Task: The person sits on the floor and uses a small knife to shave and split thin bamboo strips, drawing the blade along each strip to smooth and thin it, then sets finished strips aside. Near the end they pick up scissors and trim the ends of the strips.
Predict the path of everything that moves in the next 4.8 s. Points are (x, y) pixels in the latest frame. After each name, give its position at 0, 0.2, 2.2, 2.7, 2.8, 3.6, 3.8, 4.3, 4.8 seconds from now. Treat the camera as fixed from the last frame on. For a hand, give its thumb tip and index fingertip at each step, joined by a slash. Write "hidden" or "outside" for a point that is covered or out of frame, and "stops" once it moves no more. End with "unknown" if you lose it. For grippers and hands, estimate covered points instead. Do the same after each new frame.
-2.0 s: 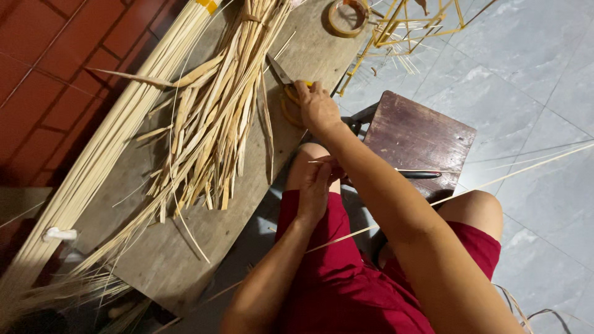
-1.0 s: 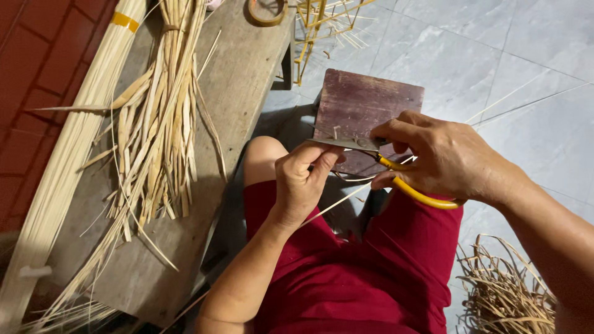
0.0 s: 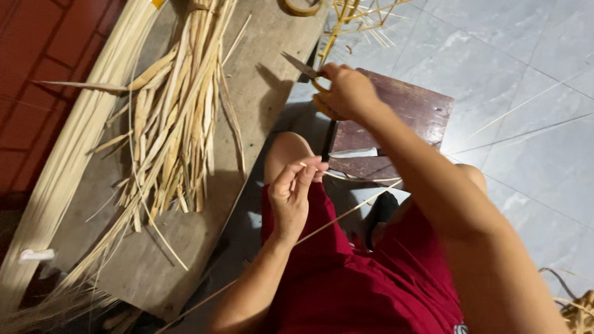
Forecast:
yellow-handled scissors: (317, 82) (278, 80) (294, 95) stops
black-handled knife: (367, 153) (367, 153) (493, 203) (509, 292) (569, 326) hidden hidden hidden hidden
thin bamboo strip: (371, 181) (334, 185) (420, 152) (515, 186) (558, 161) (540, 210) (540, 211) (543, 211) (535, 208)
left hand: (310, 166)/(318, 161) (296, 178)/(303, 173) outside/(294, 324) (443, 217)/(450, 211) (451, 221)/(461, 220) (473, 247)/(510, 250) (476, 249)/(509, 252) (478, 250)/(503, 247) (467, 243)/(505, 241)
right hand: (317, 99)/(324, 76) (280, 105)/(278, 77) (400, 187)/(401, 173) (409, 244)/(396, 220) (424, 252)/(408, 224) (497, 310)/(488, 250) (494, 306)/(487, 250) (489, 306)/(486, 251) (494, 303)/(486, 252)

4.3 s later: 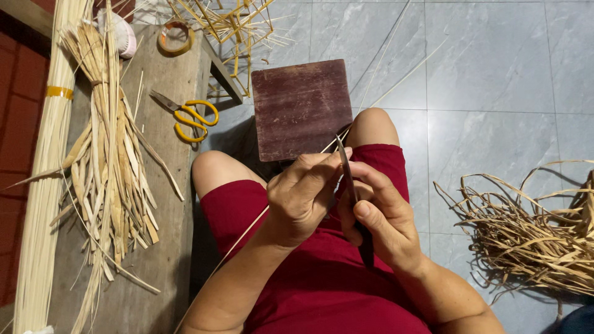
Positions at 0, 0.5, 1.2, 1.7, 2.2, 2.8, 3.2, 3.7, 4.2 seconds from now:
black-handled knife: (354, 199) (351, 195) (351, 191) (343, 188) (303, 182) (303, 186) (330, 156) (323, 163) (303, 170)
thin bamboo strip: (359, 111) (356, 112) (351, 108) (346, 107) (341, 132) (329, 137) (333, 142) (323, 154) (301, 155)
left hand: (342, 166)/(341, 153) (336, 165)/(340, 148) (337, 170)/(343, 155) (326, 162)/(331, 150) (300, 197)/(282, 183) (288, 191)/(275, 196) (279, 216)/(270, 230) (207, 246)/(268, 204) (292, 184)/(301, 193)
right hand: (362, 206)/(348, 164) (361, 201)/(344, 165) (358, 194)/(349, 163) (343, 186)/(334, 157) (313, 200)/(308, 173) (305, 199)/(316, 174) (335, 167)/(338, 142) (323, 176)/(323, 148) (305, 182)/(302, 155)

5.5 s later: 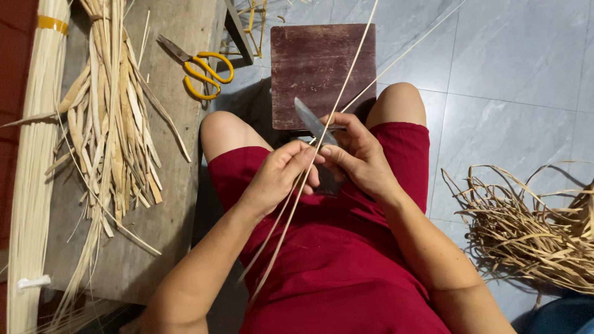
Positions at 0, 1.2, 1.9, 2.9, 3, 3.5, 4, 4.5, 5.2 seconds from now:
black-handled knife: (324, 135) (342, 139) (343, 136) (331, 133) (342, 118) (374, 114) (350, 120) (383, 108) (376, 100)
thin bamboo strip: (319, 144) (329, 154) (329, 157) (323, 150) (325, 150) (328, 158) (325, 153) (331, 155) (325, 152)
left hand: (310, 150)/(324, 159) (264, 221)/(279, 234) (283, 216)/(289, 231) (295, 182)/(302, 198) (288, 197)/(295, 212) (275, 214)/(293, 221) (313, 160)/(322, 175) (274, 208)/(289, 221) (286, 197)/(300, 204)
right hand: (325, 148)/(325, 122) (341, 152)/(340, 128) (349, 147)/(346, 128) (333, 145)/(328, 131) (345, 133)/(340, 122) (370, 115)/(368, 109) (349, 125)/(344, 120) (377, 106)/(373, 105) (375, 101)/(372, 95)

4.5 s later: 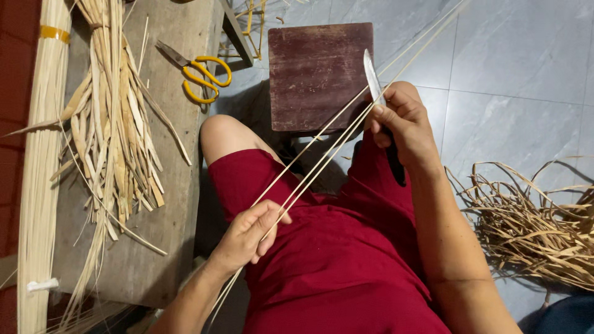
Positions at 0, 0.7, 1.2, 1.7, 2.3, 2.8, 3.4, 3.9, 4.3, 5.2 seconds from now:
black-handled knife: (381, 108) (375, 100) (368, 104) (407, 93) (372, 99) (412, 92) (427, 86) (489, 81) (371, 133) (366, 110)
thin bamboo strip: (329, 156) (323, 153) (331, 150) (340, 142) (332, 138) (337, 146) (338, 148) (304, 149) (322, 129) (328, 125)
left hand: (274, 210)/(289, 222) (285, 199)/(299, 206) (313, 170)/(333, 170) (301, 188)/(316, 191) (322, 154)/(338, 156) (286, 200)/(304, 203) (301, 186)/(317, 185) (269, 198)/(286, 196) (318, 133)/(326, 133) (314, 151)/(310, 150)
right hand: (375, 106)/(371, 105) (373, 100)/(370, 95) (363, 107)/(356, 101) (398, 87)/(392, 80) (368, 98)/(362, 90) (405, 81)/(401, 71) (420, 72)/(415, 62) (489, 55)/(484, 45) (362, 123)/(354, 116) (350, 99)/(348, 105)

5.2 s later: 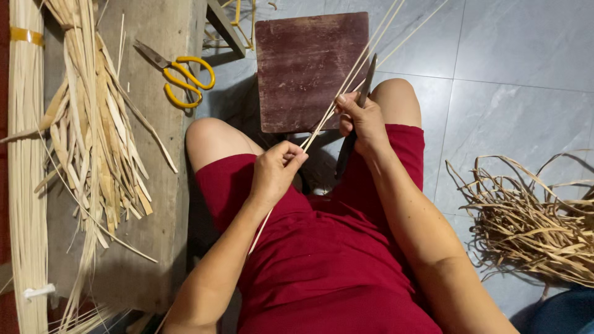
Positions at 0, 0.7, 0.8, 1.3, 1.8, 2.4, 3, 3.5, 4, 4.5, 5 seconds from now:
black-handled knife: (357, 113) (340, 138) (335, 126) (506, 50) (291, 157) (359, 91) (365, 87) (350, 97) (333, 108) (333, 108) (317, 109)
thin bamboo strip: (320, 125) (303, 115) (314, 128) (347, 120) (279, 148) (322, 152) (315, 155) (313, 46) (318, 44) (322, 35) (290, 92)
thin split bamboo sliver: hidden (298, 170) (328, 168) stops
left hand: (306, 154)/(301, 152) (300, 121)/(303, 122) (310, 132)/(313, 134) (235, 221)/(249, 223) (288, 82)/(296, 68) (294, 202)/(310, 174) (295, 208)/(304, 203) (343, 59)/(344, 52) (313, 36)/(320, 46) (318, 43)/(325, 51) (296, 75)/(302, 76)
right hand: (343, 97)/(341, 103) (330, 110)/(325, 107) (318, 114)/(318, 119) (518, 12)/(502, 11) (281, 169)/(266, 169) (344, 64)/(338, 64) (354, 55)/(349, 56) (337, 99)/(332, 80) (227, 276)/(190, 263) outside (310, 135)/(319, 92)

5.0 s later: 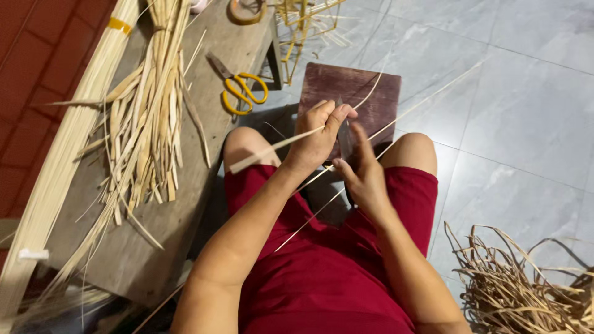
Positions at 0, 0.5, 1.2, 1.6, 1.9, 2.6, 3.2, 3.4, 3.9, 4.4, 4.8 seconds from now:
black-handled knife: (345, 144) (333, 175) (365, 160) (378, 190) (370, 191) (370, 191) (368, 191) (368, 191) (363, 185) (369, 186) (364, 190)
thin bamboo strip: (334, 121) (353, 131) (360, 127) (364, 125) (363, 126) (361, 126) (362, 126) (362, 126) (361, 126) (367, 127) (367, 127)
left hand: (344, 107)/(347, 110) (350, 138)/(354, 125) (359, 157)/(360, 147) (357, 161)/(365, 144) (361, 164)/(365, 149) (361, 162)/(367, 153) (364, 164)/(370, 152) (364, 164)/(370, 154) (362, 163)/(366, 156) (361, 161)/(364, 158) (361, 163)/(359, 163)
right hand: (340, 162)/(356, 127) (329, 178)/(331, 159) (358, 163)/(349, 147) (390, 199)/(387, 147) (379, 198)/(375, 153) (380, 199)/(377, 155) (376, 201)/(377, 154) (373, 201)/(376, 155) (368, 196)/(376, 154) (383, 190)/(376, 154) (373, 198)/(374, 160)

